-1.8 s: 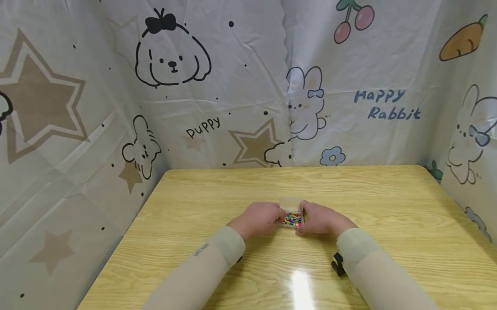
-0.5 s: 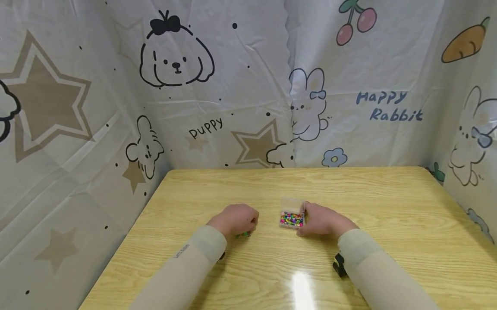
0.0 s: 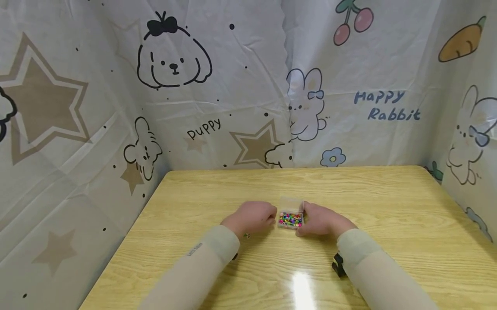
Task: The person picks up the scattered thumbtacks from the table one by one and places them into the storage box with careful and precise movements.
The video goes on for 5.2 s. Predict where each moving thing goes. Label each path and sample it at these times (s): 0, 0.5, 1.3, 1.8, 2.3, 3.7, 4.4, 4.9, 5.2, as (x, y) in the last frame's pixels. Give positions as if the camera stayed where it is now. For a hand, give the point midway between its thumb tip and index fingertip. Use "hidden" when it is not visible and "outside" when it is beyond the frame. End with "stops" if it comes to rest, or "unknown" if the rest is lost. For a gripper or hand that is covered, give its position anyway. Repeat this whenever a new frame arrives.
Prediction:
small colored thumbtack: (273, 220) (285, 219) hidden hidden hidden hidden hidden hidden hidden
small colored thumbtack: hidden hidden (246, 233) (246, 233) (260, 223) hidden hidden hidden hidden
small colored thumbtack: hidden hidden (248, 236) (248, 236) (248, 236) (248, 236) (248, 233) (264, 225) (281, 217)
left hand: (266, 217) (275, 216) (249, 221) (242, 223) (254, 220) (262, 218) (242, 225) (258, 222) (272, 218)

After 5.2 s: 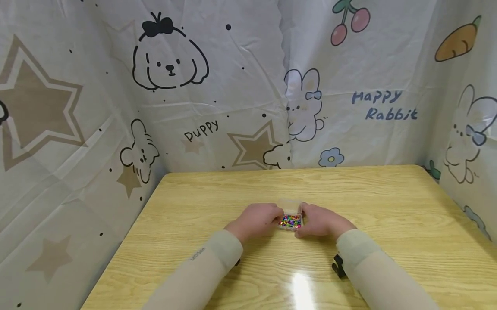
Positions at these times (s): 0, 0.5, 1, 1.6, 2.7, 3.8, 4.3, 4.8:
small colored thumbtack: hidden hidden hidden (256, 234) (286, 217) hidden hidden hidden
left hand: (271, 219) (275, 221) (266, 220) (247, 232) (279, 216) (242, 225) (238, 223) (243, 224)

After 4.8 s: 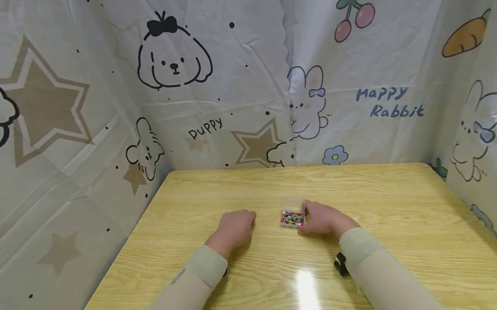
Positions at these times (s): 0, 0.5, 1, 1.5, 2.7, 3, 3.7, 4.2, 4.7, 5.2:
small colored thumbtack: hidden (257, 222) (263, 224) (269, 224) hidden hidden hidden hidden hidden hidden
green thumbtack: hidden hidden hidden hidden (250, 228) (250, 228) (256, 224) (275, 219) (284, 218) (282, 222)
left hand: (246, 221) (248, 221) (255, 223) (262, 223) (249, 214) (247, 222) (249, 224) (268, 218) (276, 216) (273, 215)

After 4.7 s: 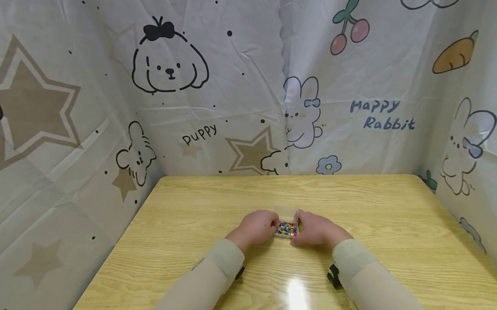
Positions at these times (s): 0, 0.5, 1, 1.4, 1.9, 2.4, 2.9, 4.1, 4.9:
small colored thumbtack: (226, 243) (226, 243) (226, 243) (226, 243) (229, 237) (256, 226) (281, 225) hidden hidden
yellowish thumbtack: (234, 244) (234, 244) (234, 244) (234, 244) (234, 244) (234, 244) (234, 244) (234, 244) (251, 233)
left hand: (270, 225) (266, 223) (238, 223) (223, 234) (224, 232) (249, 225) (272, 224) (232, 234) (243, 231)

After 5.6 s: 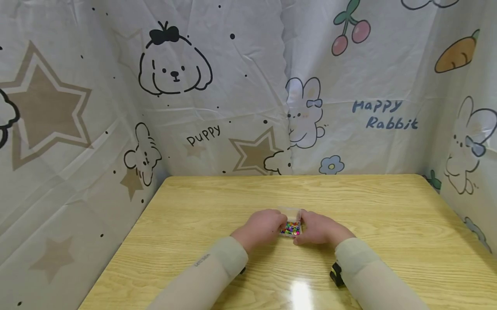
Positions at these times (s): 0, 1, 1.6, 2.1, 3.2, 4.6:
dark green thumbtack: (234, 246) (234, 246) (234, 246) (244, 234) (285, 227) hidden
left hand: (274, 226) (249, 222) (232, 234) (237, 232) (276, 226) (235, 238)

